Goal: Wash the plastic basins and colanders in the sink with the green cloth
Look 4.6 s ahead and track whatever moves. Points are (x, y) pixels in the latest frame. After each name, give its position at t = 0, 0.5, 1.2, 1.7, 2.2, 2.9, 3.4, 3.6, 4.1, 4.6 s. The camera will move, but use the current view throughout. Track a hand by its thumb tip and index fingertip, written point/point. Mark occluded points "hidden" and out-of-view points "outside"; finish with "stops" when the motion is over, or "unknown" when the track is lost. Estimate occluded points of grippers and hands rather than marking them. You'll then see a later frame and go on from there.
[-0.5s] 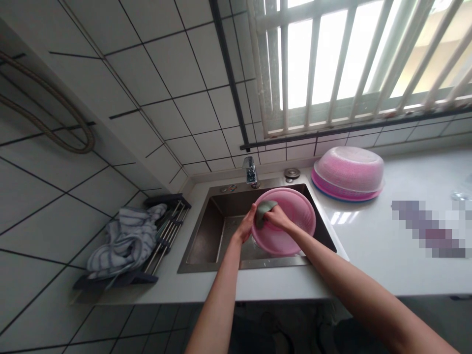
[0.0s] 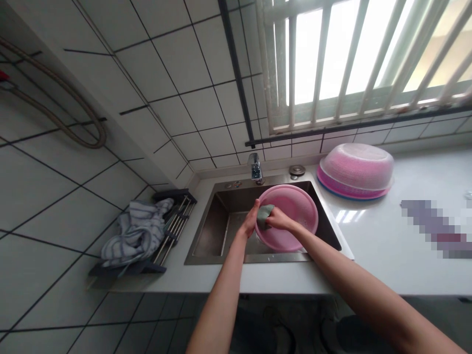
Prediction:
green cloth: (264, 214) (264, 217) (267, 209) (267, 209) (268, 208) (278, 196) (275, 200) (267, 209) (269, 206) (272, 201)
right hand: (267, 219)/(265, 218) (267, 223)/(264, 221) (269, 213)/(267, 213) (268, 214)/(266, 213) (269, 213)/(267, 212) (275, 201)/(275, 202) (273, 202)/(272, 204) (267, 213)/(267, 213) (270, 211)/(270, 210) (272, 207)/(271, 206)

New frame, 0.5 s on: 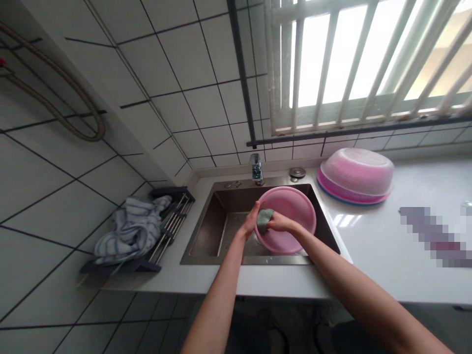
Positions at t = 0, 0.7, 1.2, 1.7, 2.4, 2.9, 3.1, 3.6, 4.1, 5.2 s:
green cloth: (263, 218) (266, 210) (266, 210) (267, 210) (278, 198) (275, 201) (267, 211) (269, 208) (272, 203) hidden
right hand: (266, 225)/(264, 222) (268, 215)/(266, 214) (267, 215)/(266, 215) (269, 214)/(266, 213) (275, 203)/(275, 204) (273, 204)/(272, 205) (266, 215)/(267, 215) (270, 212)/(269, 211) (272, 209)/(271, 208) unknown

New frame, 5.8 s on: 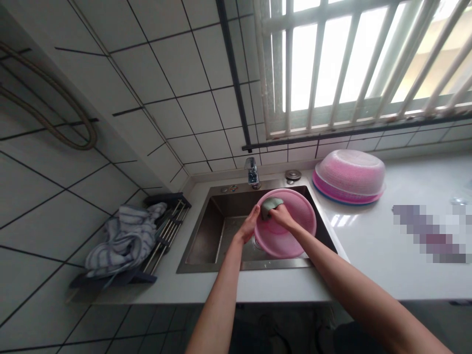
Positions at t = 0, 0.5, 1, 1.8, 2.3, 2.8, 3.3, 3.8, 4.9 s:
green cloth: (269, 206) (275, 201) (274, 202) (272, 204) (263, 218) (263, 217) (262, 219) (263, 220) (267, 209)
right hand: (269, 212)/(267, 211) (271, 206)/(270, 206) (271, 206)/(272, 207) (271, 210)/(271, 209) (264, 221)/(263, 220) (263, 222)/(262, 221) (263, 225)/(261, 223) (263, 223)/(264, 223) (265, 215)/(264, 214)

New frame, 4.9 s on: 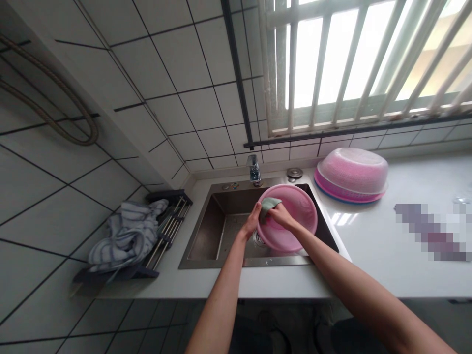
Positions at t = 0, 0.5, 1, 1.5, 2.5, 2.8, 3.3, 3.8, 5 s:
green cloth: (268, 206) (266, 210) (264, 217) (263, 215) (267, 209) (269, 207) (269, 209) (272, 204) (266, 209)
left hand: (259, 202)/(269, 202) (258, 202)/(268, 203) (261, 203)/(267, 202) (260, 203)/(266, 202) (265, 211)/(267, 208) (265, 205)/(269, 203) (265, 206)/(270, 202) (266, 206)/(269, 200) (261, 204)/(265, 200)

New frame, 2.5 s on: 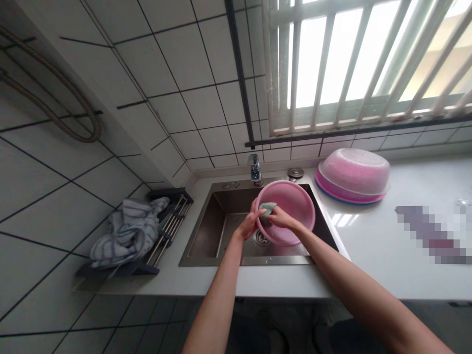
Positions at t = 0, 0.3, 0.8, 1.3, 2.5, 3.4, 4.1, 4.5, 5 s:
green cloth: (267, 208) (269, 206) (268, 208) (271, 204) (265, 209) (269, 205) (275, 200) (265, 215) (262, 220)
right hand: (266, 217)/(263, 215) (268, 211)/(266, 210) (267, 212)/(267, 212) (269, 209)/(268, 209) (264, 209)/(265, 211) (268, 208)/(268, 210) (272, 205)/(273, 205) (265, 218)/(263, 217) (263, 225)/(262, 224)

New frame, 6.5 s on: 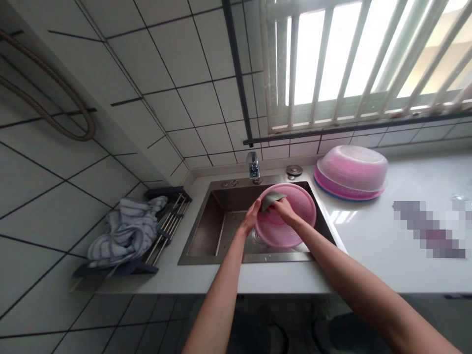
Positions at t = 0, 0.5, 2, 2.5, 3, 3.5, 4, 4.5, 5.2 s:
green cloth: (271, 200) (271, 200) (269, 202) (265, 209) (268, 204) (270, 201) (271, 200) (271, 200) (263, 213)
right hand: (269, 202)/(268, 203) (269, 203)/(268, 204) (266, 208)/(264, 206) (264, 211)/(263, 211) (267, 208)/(266, 209) (267, 205)/(267, 206) (269, 203)/(269, 204) (268, 204)/(268, 204) (264, 217)/(263, 216)

